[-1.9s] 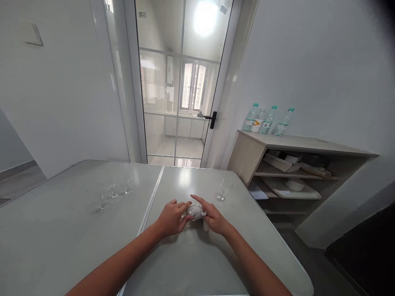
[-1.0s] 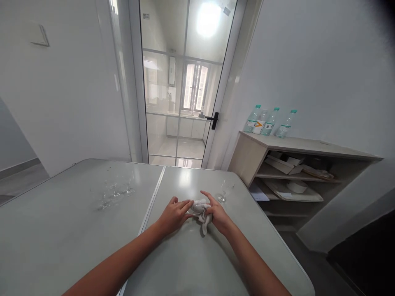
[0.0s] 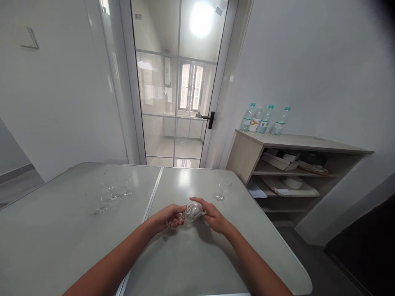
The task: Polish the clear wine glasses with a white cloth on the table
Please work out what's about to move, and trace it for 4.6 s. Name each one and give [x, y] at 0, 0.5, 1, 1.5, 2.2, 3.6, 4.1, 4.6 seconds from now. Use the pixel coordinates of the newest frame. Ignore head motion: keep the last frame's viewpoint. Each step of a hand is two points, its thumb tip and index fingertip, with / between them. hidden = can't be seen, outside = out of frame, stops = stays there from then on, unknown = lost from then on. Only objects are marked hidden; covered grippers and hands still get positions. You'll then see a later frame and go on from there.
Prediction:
white cloth: [196, 212] [199, 214] [200, 212] [198, 214] [202, 211] [203, 217] [202, 217] [198, 216]
clear wine glass: [186, 215] [190, 207] [190, 211] [186, 217] [191, 208] [191, 213] [191, 213] [187, 218]
left hand: [189, 207]/[186, 219] [188, 212]/[189, 200] [191, 213]/[192, 205] [188, 209]/[187, 220] [190, 214]/[191, 202] [192, 214]/[191, 207] [192, 217]/[193, 204] [191, 210]/[189, 222]
right hand: [205, 220]/[190, 202] [206, 208]/[199, 192] [206, 217]/[195, 196] [207, 220]/[192, 207] [207, 212]/[198, 193] [206, 216]/[195, 196] [206, 215]/[197, 192] [206, 220]/[192, 201]

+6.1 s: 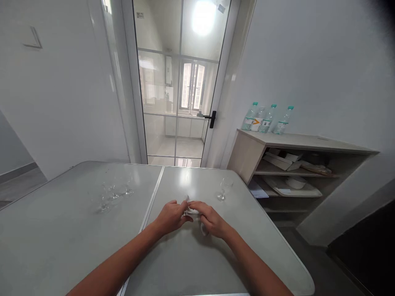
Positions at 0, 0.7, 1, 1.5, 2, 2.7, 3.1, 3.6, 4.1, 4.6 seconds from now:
white cloth: [195, 216] [196, 213] [192, 211] [208, 224] [201, 218] [194, 211] [211, 235] [198, 223] [196, 214] [212, 229]
clear wine glass: [189, 213] [188, 211] [189, 213] [195, 218] [192, 205] [191, 215] [199, 224] [194, 204] [193, 215] [200, 216]
left hand: [191, 217]/[187, 210] [186, 212]/[185, 210] [189, 214]/[186, 211] [194, 222]/[185, 222] [190, 201]/[184, 215] [188, 215]/[190, 216] [196, 224]/[190, 229] [192, 205]/[183, 214] [189, 216]/[188, 222] [196, 216]/[189, 223]
right hand: [203, 217]/[189, 208] [202, 215]/[192, 214] [198, 216]/[186, 212] [200, 205]/[201, 211] unknown

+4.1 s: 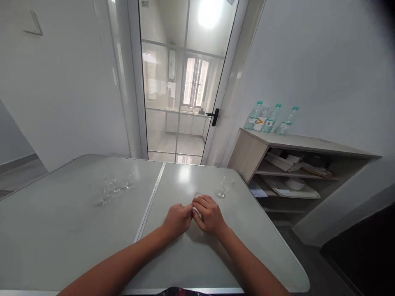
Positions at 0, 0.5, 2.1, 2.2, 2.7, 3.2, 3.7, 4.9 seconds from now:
white cloth: [196, 210] [211, 225] [209, 219] [205, 224] [184, 226] [184, 227] [187, 227] [187, 230]
clear wine glass: [193, 211] [200, 212] [196, 204] [195, 207] [189, 202] stops
left hand: [189, 212]/[188, 217] [196, 213]/[189, 218] [195, 204]/[189, 209] [194, 204]/[189, 207] [191, 199]/[189, 190] [191, 201]/[189, 189] [190, 198]/[189, 192] [189, 196]/[186, 195]
right hand: [195, 211]/[191, 210] [203, 198]/[197, 205] [210, 193]/[195, 196] [205, 195]/[191, 199] [187, 207]/[184, 201] [188, 208]/[186, 209] [187, 209]/[189, 209] [186, 212]/[185, 213]

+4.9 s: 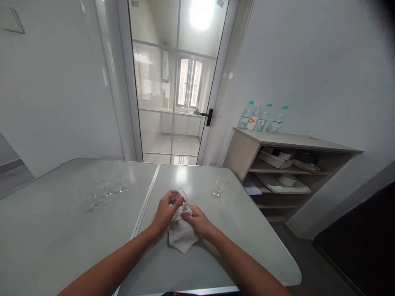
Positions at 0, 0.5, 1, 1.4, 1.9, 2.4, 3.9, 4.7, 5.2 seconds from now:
white cloth: [183, 231] [183, 229] [181, 232] [183, 235] [183, 229] [188, 233] [184, 226] [194, 225] [196, 214]
clear wine glass: [182, 204] [182, 203] [183, 204] [182, 203] [184, 204] [184, 203] [175, 204] [190, 223] [186, 216]
left hand: [184, 197]/[182, 196] [180, 196]/[182, 194] [185, 197]/[182, 196] [180, 194]/[184, 195] [184, 198]/[182, 193] [180, 193]/[186, 196] [177, 206]/[176, 190] [194, 242]/[195, 213] [190, 233]/[187, 206]
right hand: [181, 213]/[180, 215] [180, 214]/[183, 216] [183, 213]/[185, 213] [185, 212]/[182, 217] [183, 213]/[184, 213] [188, 210]/[184, 216] [186, 211]/[184, 215] [187, 213]/[187, 215] [197, 198]/[196, 201]

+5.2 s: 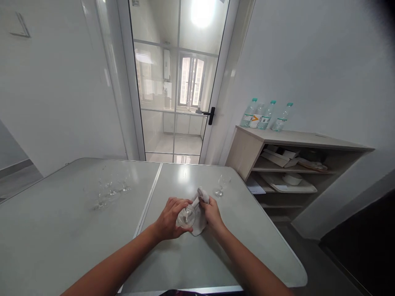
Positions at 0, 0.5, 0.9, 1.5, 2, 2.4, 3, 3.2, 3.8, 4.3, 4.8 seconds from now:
white cloth: [197, 214] [200, 216] [202, 220] [190, 222] [196, 216] [194, 220] [197, 219] hidden hidden hidden hidden
clear wine glass: [188, 215] [191, 217] [194, 218] [184, 204] [196, 217] [188, 209] [181, 201] [180, 199] [183, 200] [208, 194] [225, 194]
left hand: [192, 232]/[188, 205] [194, 230]/[192, 210] [196, 233]/[195, 210] [184, 209]/[183, 191] [195, 233]/[197, 208] [190, 221]/[190, 199] [182, 197]/[178, 187] [183, 195]/[177, 187] [186, 198]/[181, 187] [183, 196]/[180, 188] [184, 197]/[184, 195]
right hand: [198, 198]/[198, 201] [199, 196]/[193, 202] [195, 200]/[194, 203] [195, 198]/[188, 209] [193, 206]/[189, 202] [191, 209]/[189, 207] [197, 216]/[190, 214] [193, 227]/[178, 217] [190, 226]/[180, 217] [205, 219]/[203, 214] [220, 215]/[215, 214]

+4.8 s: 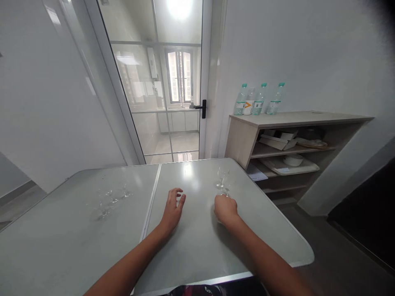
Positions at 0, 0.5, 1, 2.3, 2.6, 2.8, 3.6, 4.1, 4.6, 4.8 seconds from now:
white cloth: hidden [209, 203] [197, 217] [200, 220] [203, 213] [198, 210] [197, 200] [197, 199] [196, 190] [198, 195]
clear wine glass: [125, 186] [125, 186] hidden [139, 182] [152, 186] [161, 188] [181, 210] [178, 209] [182, 200] [183, 202]
left hand: [184, 194]/[184, 192] [179, 191]/[179, 190] [141, 181]/[135, 171] [137, 183]/[141, 180] unknown
right hand: [223, 207]/[219, 206] [215, 201]/[214, 203] [196, 206]/[191, 200] [196, 211]/[194, 211] [196, 194]/[195, 201] [197, 197]/[197, 196] [201, 201]/[200, 188] [200, 194]/[199, 191] [197, 199]/[197, 197] [194, 212]/[188, 197]

